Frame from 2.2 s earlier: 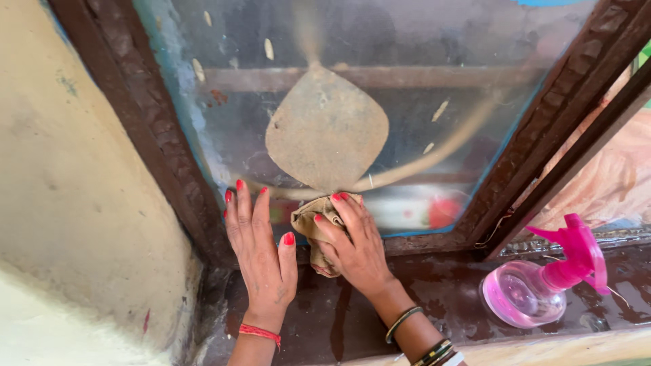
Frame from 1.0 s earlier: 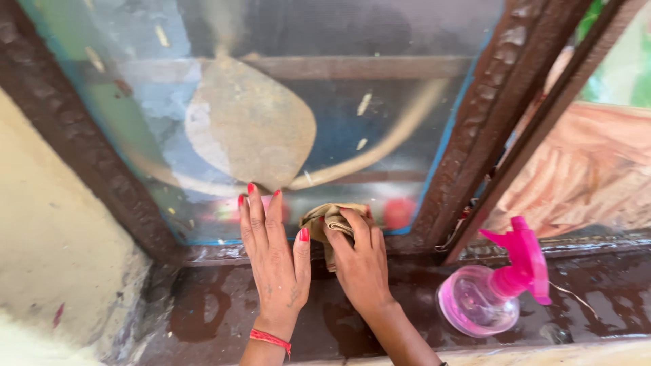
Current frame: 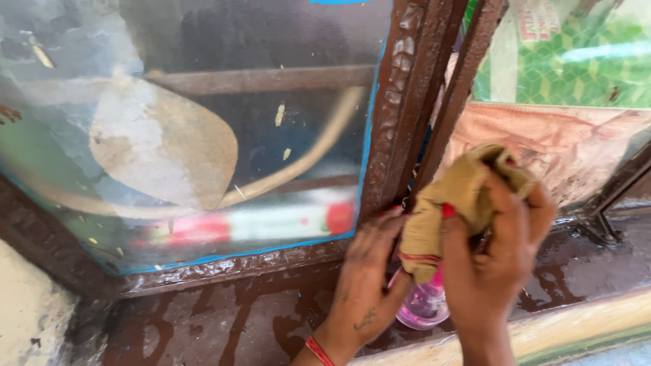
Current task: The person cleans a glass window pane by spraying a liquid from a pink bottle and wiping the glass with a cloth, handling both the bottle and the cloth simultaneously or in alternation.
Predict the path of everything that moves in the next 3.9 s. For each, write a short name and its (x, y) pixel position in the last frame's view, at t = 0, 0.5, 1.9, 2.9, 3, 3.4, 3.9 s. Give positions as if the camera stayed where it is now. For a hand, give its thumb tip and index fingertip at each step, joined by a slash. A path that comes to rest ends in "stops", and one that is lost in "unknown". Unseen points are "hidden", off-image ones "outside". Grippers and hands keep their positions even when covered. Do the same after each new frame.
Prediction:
pink spray bottle: (427, 290) (454, 261) (190, 294) (181, 295) stops
tan cleaning cloth: (460, 203) (504, 228) (231, 240) (338, 121) (350, 103) (338, 130) (347, 128)
left hand: (396, 264)/(397, 213) (476, 288)/(451, 201) (173, 258)/(162, 216) (311, 161)/(276, 103) (312, 163)/(278, 103) (316, 175)/(276, 108) (332, 169)/(280, 106)
right hand: (458, 220)/(478, 182) (507, 222)/(515, 195) (240, 248)/(231, 203) (338, 138)/(333, 109) (339, 125)/(341, 87) (332, 136)/(323, 115) (332, 153)/(334, 142)

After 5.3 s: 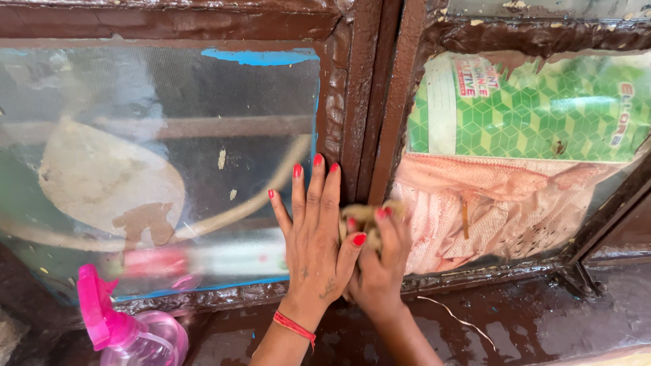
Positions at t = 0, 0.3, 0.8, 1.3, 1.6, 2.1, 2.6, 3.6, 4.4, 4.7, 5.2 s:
tan cleaning cloth: (368, 232) (381, 181) (432, 201) (423, 211) (500, 175) (474, 205) (425, 212) (489, 207) (433, 190) (449, 221) (433, 224)
left hand: (363, 229)/(330, 164) (373, 220)/(341, 147) (399, 208)/(355, 140) (393, 190)/(358, 145) (390, 191)/(362, 153) (386, 202)/(365, 171) (384, 203)/(365, 171) (385, 203)/(364, 172) (384, 205)/(362, 173) (383, 207)/(361, 176) (385, 209)/(362, 180)
right hand: (347, 241)/(358, 222) (364, 203)/(364, 175) (421, 198)/(438, 164) (410, 212)/(412, 192) (489, 172)/(505, 145) (461, 203)/(463, 178) (416, 209)/(417, 185) (482, 202)/(495, 172) (423, 185)/(439, 154) (430, 213)/(446, 192) (420, 231)/(426, 203)

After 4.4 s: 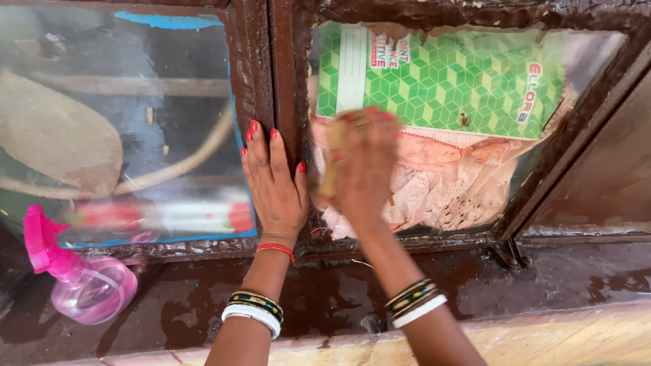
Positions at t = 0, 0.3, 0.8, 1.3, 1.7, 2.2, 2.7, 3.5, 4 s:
tan cleaning cloth: (348, 153) (367, 184) (351, 185) (365, 188) (377, 212) (354, 226) (334, 223) (410, 215) (421, 200)
left hand: (299, 163)/(273, 131) (298, 165)/(271, 133) (300, 167)/(272, 136) (301, 180)/(270, 150) (302, 190)/(271, 164) (303, 189)/(272, 165) (302, 192)/(271, 166) (365, 202)/(347, 171) (372, 183)/(356, 153)
right hand: (341, 149)/(351, 119) (354, 178)/(360, 156) (340, 192)/(343, 165) (347, 191)/(357, 166) (358, 216)/(363, 194) (348, 230)/(341, 208) (331, 226)/(324, 207) (400, 210)/(402, 194) (407, 205)/(416, 181)

